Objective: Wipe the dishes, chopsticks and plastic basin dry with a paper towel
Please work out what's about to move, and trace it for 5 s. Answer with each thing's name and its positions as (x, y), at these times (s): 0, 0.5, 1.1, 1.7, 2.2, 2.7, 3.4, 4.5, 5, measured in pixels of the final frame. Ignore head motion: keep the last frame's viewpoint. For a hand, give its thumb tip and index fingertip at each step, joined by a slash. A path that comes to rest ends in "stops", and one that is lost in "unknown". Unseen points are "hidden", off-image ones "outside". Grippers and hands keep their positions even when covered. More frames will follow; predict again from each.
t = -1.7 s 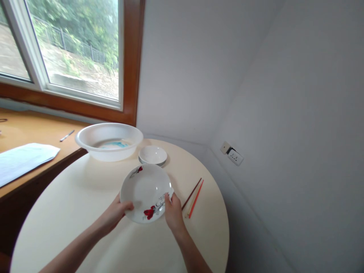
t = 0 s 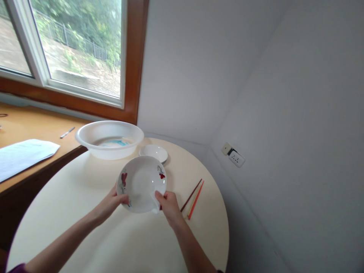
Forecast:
white dish with red flower pattern: (142, 184) (141, 186) (132, 224) (135, 220) (159, 152) (156, 152) stops
white paper towel: (157, 206) (163, 184) (159, 194) (163, 183) (198, 191) (194, 201) (191, 203) (188, 206) (209, 200)
left hand: (128, 199)/(133, 179) (128, 182)/(129, 169) (112, 207)/(124, 200) (133, 188)/(136, 189) (149, 154)/(153, 156) (153, 151)/(152, 153) (151, 153)/(149, 157) (150, 157)/(144, 157) (170, 187)/(164, 189)
right hand: (153, 191)/(155, 200) (157, 183)/(158, 190) (150, 197)/(156, 196) (161, 178)/(166, 185) (196, 181)/(197, 191) (192, 190)/(193, 200) (189, 192)/(191, 203) (187, 195)/(188, 206) (214, 193)/(209, 193)

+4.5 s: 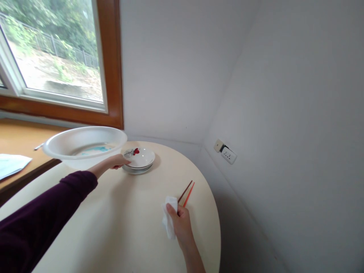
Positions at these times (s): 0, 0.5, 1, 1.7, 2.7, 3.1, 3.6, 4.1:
white paper towel: (169, 216) (196, 206) (196, 204) (188, 207) (182, 207) (179, 206) (155, 204) (113, 207)
dark brown chopstick: (183, 196) (183, 196) (180, 201) (145, 213) (138, 196) (136, 192) (118, 187) (102, 201)
orange chopstick: (188, 198) (188, 198) (183, 205) (146, 217) (136, 200) (130, 204) stops
light wooden chopstick: hidden (179, 207) (182, 201) (151, 211) (144, 196) (137, 199) stops
light wooden chopstick: hidden (180, 209) (183, 202) (151, 213) (141, 198) (131, 203) stops
left hand: (132, 163)/(125, 163) (152, 195)/(147, 198) (169, 218)/(173, 207) (135, 226)/(141, 217) (127, 204)/(130, 205) (122, 207)/(131, 199) (113, 203)/(116, 207) (109, 222)/(105, 228)
right hand: (168, 203)/(171, 216) (200, 198)/(196, 198) (199, 198)/(197, 198) (190, 198)/(188, 199) (183, 199)/(180, 202) (180, 200)/(178, 201) (160, 200)/(157, 198) (105, 213)/(108, 210)

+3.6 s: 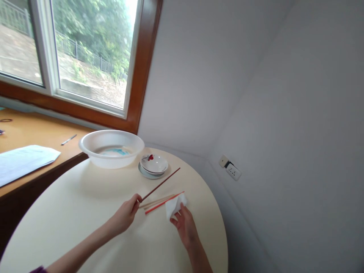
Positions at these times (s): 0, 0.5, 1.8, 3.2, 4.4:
white paper towel: (175, 206) (145, 203) (171, 196) (164, 204) (151, 213)
dark brown chopstick: (159, 186) (155, 193) (129, 214) (148, 184) (163, 201)
left hand: (140, 201)/(141, 205) (140, 216)/(135, 221) (110, 222)/(99, 235) (140, 203)/(141, 210) (146, 230)/(139, 224)
right hand: (181, 203)/(175, 202) (141, 207)/(139, 205) (167, 198)/(166, 198) (160, 206)/(156, 207) (150, 205)/(147, 218)

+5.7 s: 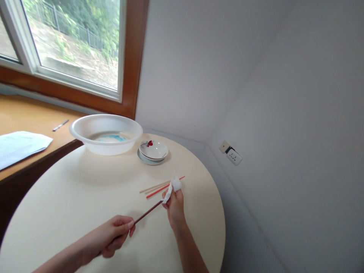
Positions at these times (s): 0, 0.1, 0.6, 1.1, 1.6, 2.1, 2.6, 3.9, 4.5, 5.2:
white paper towel: (172, 189) (172, 189) (173, 193) (179, 193) (180, 194) (178, 194) (177, 195) (157, 199) (170, 193) (172, 193)
dark brown chopstick: (142, 217) (142, 217) (143, 208) (119, 187) (127, 185) (130, 185) (127, 187) stops
light wooden chopstick: (157, 186) (157, 186) (157, 186) (157, 186) (157, 186) (157, 186) (157, 186) (165, 190) (159, 202) (148, 191)
left hand: (139, 220)/(128, 235) (138, 222)/(127, 235) (128, 223)/(116, 235) (109, 195)/(107, 200) (116, 192)/(121, 193) (119, 191)/(124, 188) (141, 189)/(141, 190) (147, 212)/(145, 221) (153, 210)/(144, 230) (129, 185)/(128, 196)
right hand: (169, 184)/(170, 190) (170, 184)/(169, 191) (176, 192)/(173, 191) (183, 190)/(181, 196) (184, 191)/(182, 196) (182, 192)/(180, 196) (181, 192)/(178, 196) (154, 199)/(151, 203) (168, 192)/(168, 194) (171, 191)/(168, 196)

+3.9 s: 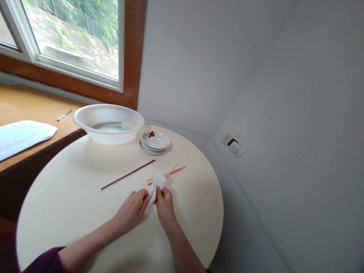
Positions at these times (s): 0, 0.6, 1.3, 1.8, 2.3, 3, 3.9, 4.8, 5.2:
white paper towel: (158, 186) (170, 181) (172, 181) (151, 191) (166, 181) (154, 189) (179, 181) (182, 183) (181, 183)
light wooden chopstick: (165, 177) (159, 188) (149, 177) (137, 165) (153, 168) (160, 185) (155, 189) (132, 173) (133, 174)
left hand: (148, 197)/(146, 205) (154, 195)/(145, 212) (130, 171)/(129, 181) (141, 180)/(147, 181) (142, 189)/(146, 190) (148, 196)/(145, 194) (149, 195)/(151, 200) (128, 175)/(130, 178) (127, 178)/(132, 175)
right hand: (155, 185)/(152, 189) (168, 179)/(168, 182) (171, 179)/(169, 184) (149, 189)/(147, 196) (164, 181)/(164, 183) (147, 193)/(148, 197) (174, 179)/(173, 184) (179, 180)/(178, 186) (178, 180)/(178, 185)

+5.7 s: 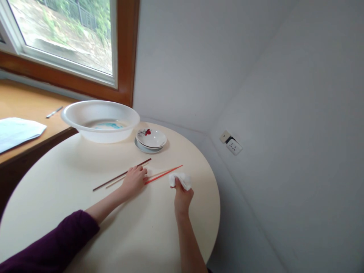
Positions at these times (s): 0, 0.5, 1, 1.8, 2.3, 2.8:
white paper towel: (180, 180) (178, 178) (177, 179) (163, 183) (176, 180) (160, 188)
light wooden chopstick: (160, 173) (160, 172) (158, 171) (166, 184) (151, 185) (143, 170)
left hand: (146, 176)/(146, 175) (144, 175)/(145, 174) (143, 174)/(146, 174) (149, 188)/(147, 194) (135, 183)/(127, 193) (135, 162)/(136, 165)
right hand: (176, 177)/(174, 180) (176, 176)/(173, 177) (175, 177)/(172, 177) (159, 183)/(158, 184) (172, 178)/(170, 179) (156, 184)/(153, 187)

